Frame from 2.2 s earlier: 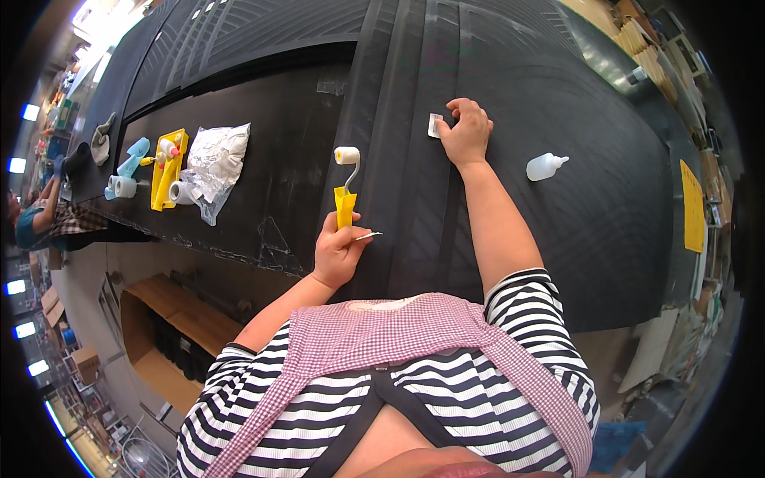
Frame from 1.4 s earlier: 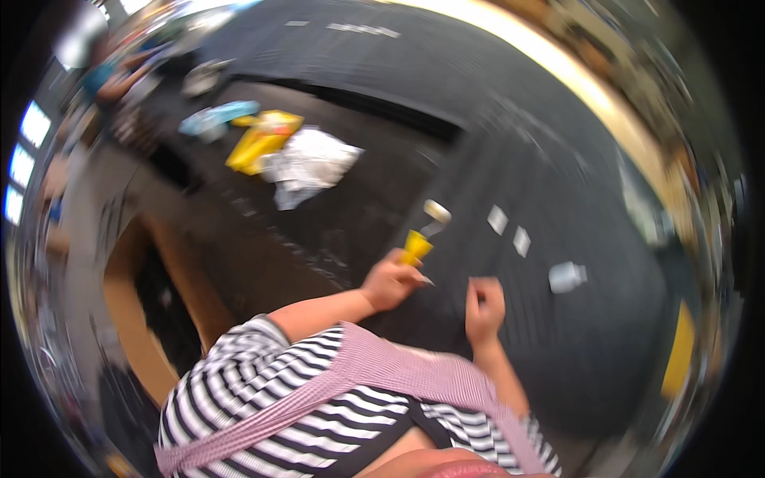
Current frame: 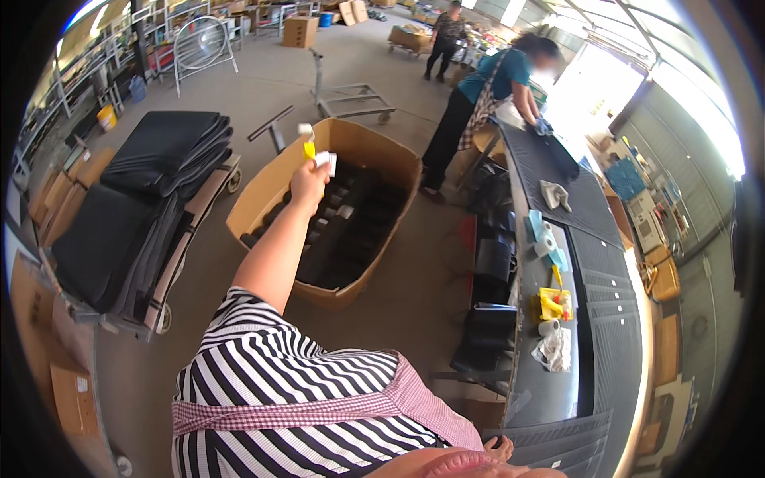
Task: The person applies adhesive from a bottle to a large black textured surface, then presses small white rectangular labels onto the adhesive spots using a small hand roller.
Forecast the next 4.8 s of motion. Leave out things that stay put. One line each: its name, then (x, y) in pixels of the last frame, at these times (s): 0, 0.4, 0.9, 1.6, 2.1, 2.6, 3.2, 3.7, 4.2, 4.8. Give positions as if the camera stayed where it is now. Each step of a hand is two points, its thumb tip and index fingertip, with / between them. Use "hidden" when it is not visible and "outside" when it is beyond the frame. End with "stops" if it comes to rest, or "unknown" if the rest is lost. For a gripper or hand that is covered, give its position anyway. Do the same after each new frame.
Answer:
small roller with yellow handle: (308, 146) (283, 136) (343, 286) (381, 287) (393, 289) (395, 294) (406, 301) (410, 299) (356, 223) (423, 320)
small stack of white labels: (325, 161) (300, 152) (354, 302) (387, 304) (395, 310) (397, 316) (403, 325) (407, 322) (363, 216) (418, 335)
left hand: (331, 164)/(331, 168) (302, 156)/(302, 158) (356, 299)/(355, 304) (389, 303)/(388, 308) (399, 311)/(398, 313) (401, 316)/(400, 317) (409, 325)/(409, 327) (411, 321)/(412, 321) (366, 216)/(366, 218) (422, 336)/(420, 340)
right hand: (495, 440)/(505, 438) (492, 439)/(504, 439) (493, 436)/(502, 439) (493, 434)/(502, 439) (492, 433)/(503, 437) (492, 435)/(502, 437) (489, 436)/(502, 437) (493, 434)/(508, 435) (552, 425)/(549, 403) (452, 369)/(447, 360)

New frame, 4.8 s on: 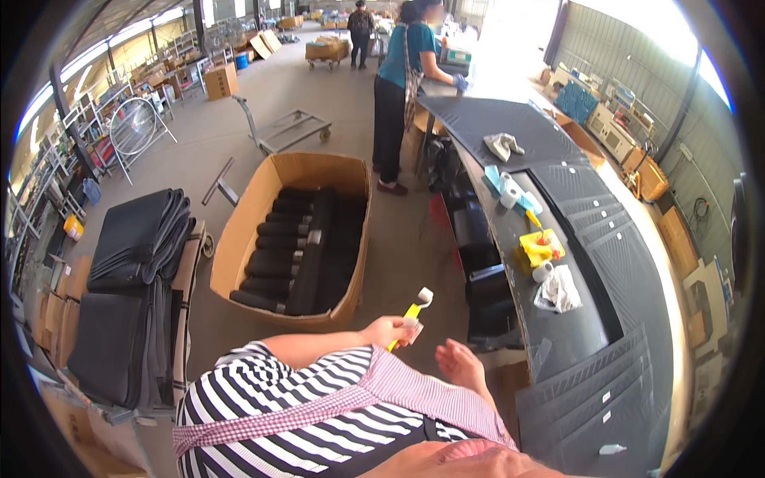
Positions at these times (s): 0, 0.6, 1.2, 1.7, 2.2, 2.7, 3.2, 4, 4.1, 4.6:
small roller with yellow handle: (412, 312) (468, 289) (562, 355) (567, 368) (586, 374) (594, 379) (594, 377) (588, 362) (580, 356) (579, 361)
small stack of white labels: (412, 327) (467, 308) (548, 368) (555, 384) (571, 391) (581, 387) (585, 388) (577, 380) (570, 378) (569, 378)
single white label: hidden hidden (548, 384) (576, 414) (579, 403) (585, 392) hidden hidden hidden hidden
left hand: (416, 327)/(417, 331) (468, 317)/(471, 316) (550, 379)/(548, 377) (555, 390)/(555, 388) (569, 397)/(571, 395) (580, 396)/(582, 393) (580, 395)/(580, 393) (574, 383)/(574, 380) (568, 379)/(569, 378) (567, 380)/(570, 378)
right hand: (457, 348)/(451, 341) (464, 326)/(470, 314) (554, 381)/(557, 381) (581, 414)/(581, 415) (583, 404)/(584, 405) (588, 392)/(588, 393) (589, 394)/(589, 392) (577, 382)/(578, 382) (573, 382)/(574, 380) (571, 379)/(566, 379)

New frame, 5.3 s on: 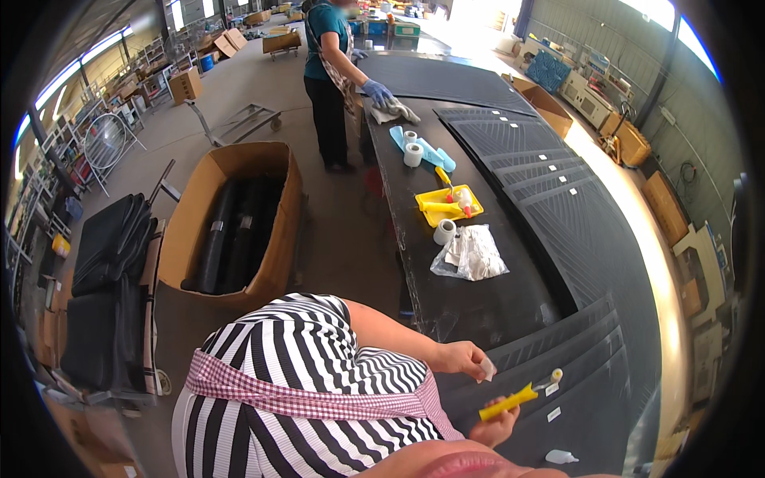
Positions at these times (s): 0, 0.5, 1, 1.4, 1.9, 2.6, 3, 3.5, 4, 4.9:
small roller with yellow handle: (520, 398) (529, 422) (523, 431) (535, 400) (544, 395) (546, 396) (535, 404) (528, 408) (532, 403) (490, 381)
small stack of white labels: (486, 368) (469, 378) (459, 376) (469, 379) (460, 385) (460, 386) (460, 386) (462, 385) (461, 385) (478, 404)
left hand: (483, 378)/(488, 378) (467, 385)/(472, 385) (452, 382)/(463, 380) (464, 383)/(466, 384) (458, 388)/(461, 386) (460, 387)/(462, 386) (459, 388)/(462, 386) (460, 387)/(463, 385) (460, 387)/(463, 385) (475, 407)/(476, 409)
right hand: (504, 410)/(510, 396) (515, 434)/(526, 423) (504, 441)/(524, 435) (521, 411)/(535, 405) (535, 404)/(545, 397) (538, 406)/(548, 400) (524, 416)/(538, 408) (518, 418)/(532, 411) (520, 413)/(533, 406) (470, 404)/(482, 399)

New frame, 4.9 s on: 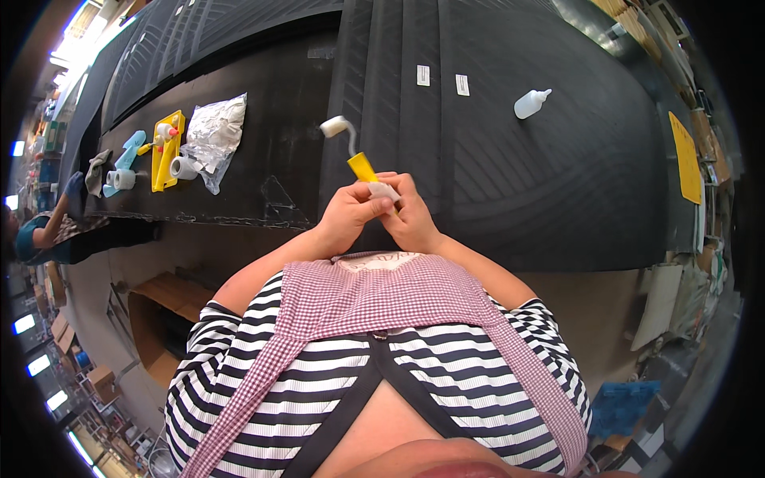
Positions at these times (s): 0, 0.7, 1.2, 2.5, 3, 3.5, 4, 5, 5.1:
small roller with yellow handle: (360, 165) (323, 177) (318, 185) (313, 189) (313, 200) (314, 192) (309, 193) (322, 151) (321, 153)
white plastic glue bottle: (531, 103) (531, 103) (512, 84) hidden (508, 108) hidden hidden (453, 66) (443, 64)
small stack of white labels: (384, 191) (349, 192) (346, 200) (341, 203) (339, 214) (340, 206) (334, 206) (344, 182) (343, 184)
left hand: (385, 198)/(391, 193) (357, 202)/(361, 194) (352, 210)/(352, 201) (348, 213)/(348, 200) (345, 225)/(349, 215) (345, 218)/(346, 206) (341, 217)/(340, 203) (346, 188)/(347, 186) (347, 188)/(347, 186)
right hand: (380, 200)/(382, 181) (527, 87)/(536, 94) (503, 97)/(507, 78) (524, 110)/(516, 108) (525, 104)/(504, 96) (522, 97)/(511, 99) (525, 99)/(506, 99) (452, 58)/(449, 67) (440, 55)/(438, 63)

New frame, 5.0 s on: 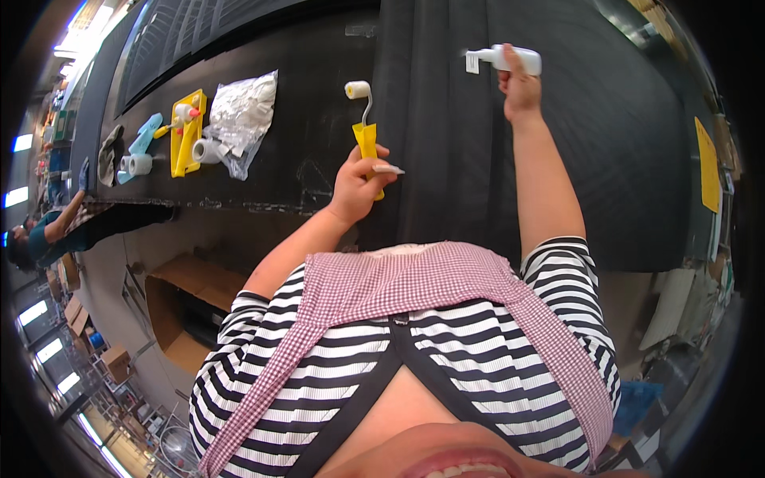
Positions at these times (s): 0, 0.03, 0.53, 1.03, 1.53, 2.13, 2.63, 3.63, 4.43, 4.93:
white plastic glue bottle: (512, 59) (501, 56) (472, 43) (469, 44) (472, 46) (468, 51) (477, 48) (476, 51) (475, 56) (513, 47)
right hand: (507, 48)/(501, 57) (494, 44)/(490, 52) (454, 35)/(461, 40) (454, 36)/(458, 41) (456, 37)/(458, 43) (452, 44)/(457, 50) (462, 38)/(461, 43) (461, 44)/(464, 50) (453, 58)/(457, 57) (514, 41)/(505, 34)

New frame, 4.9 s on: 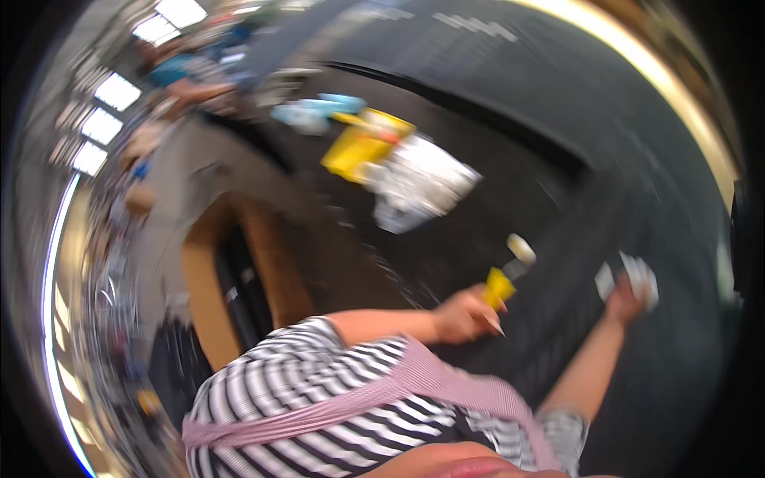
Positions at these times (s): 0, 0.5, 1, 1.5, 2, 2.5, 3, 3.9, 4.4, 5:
small roller with yellow handle: (500, 284) (198, 152) (409, 272) (327, 206) (344, 199) (406, 232) (419, 213) (394, 217) (428, 266) (422, 274)
white plastic glue bottle: (637, 277) (634, 288) (552, 300) (551, 300) (548, 298) (502, 246) stops
small stack of white labels: (495, 325) (220, 148) (426, 295) (350, 209) (365, 210) (423, 256) (429, 239) (408, 247) (436, 299) (431, 307)
left hand: (492, 329)/(494, 327) (231, 147)/(234, 143) (430, 300)/(432, 293) (358, 211)/(358, 207) (372, 209)/(373, 201) (425, 262)/(430, 257) (432, 246)/(436, 244) (410, 252)/(412, 250) (440, 308)/(443, 301) (437, 313)/(438, 311)
right hand: (642, 277)/(640, 266) (641, 291)/(623, 298) (559, 297)/(537, 312) (559, 298)/(537, 316) (559, 297)/(538, 313) (508, 238)/(494, 257) (501, 259)/(458, 240) (441, 271)/(462, 240) (447, 278)/(470, 249) (450, 275)/(471, 250)

